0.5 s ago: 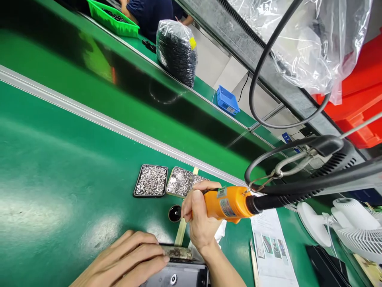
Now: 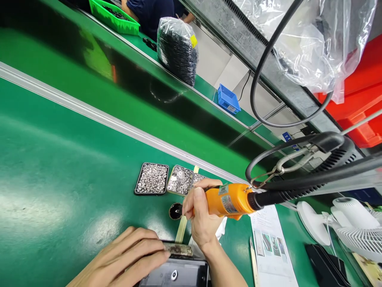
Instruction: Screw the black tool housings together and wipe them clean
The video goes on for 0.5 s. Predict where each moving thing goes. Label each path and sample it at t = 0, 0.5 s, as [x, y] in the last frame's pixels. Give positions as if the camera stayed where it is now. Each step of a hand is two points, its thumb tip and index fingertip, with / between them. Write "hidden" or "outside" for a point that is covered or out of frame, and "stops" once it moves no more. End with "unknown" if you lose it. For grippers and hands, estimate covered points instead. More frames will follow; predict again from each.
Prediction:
orange electric screwdriver: [227, 200] [327, 263]
right hand: [196, 187]/[199, 188] [273, 221]/[264, 219]

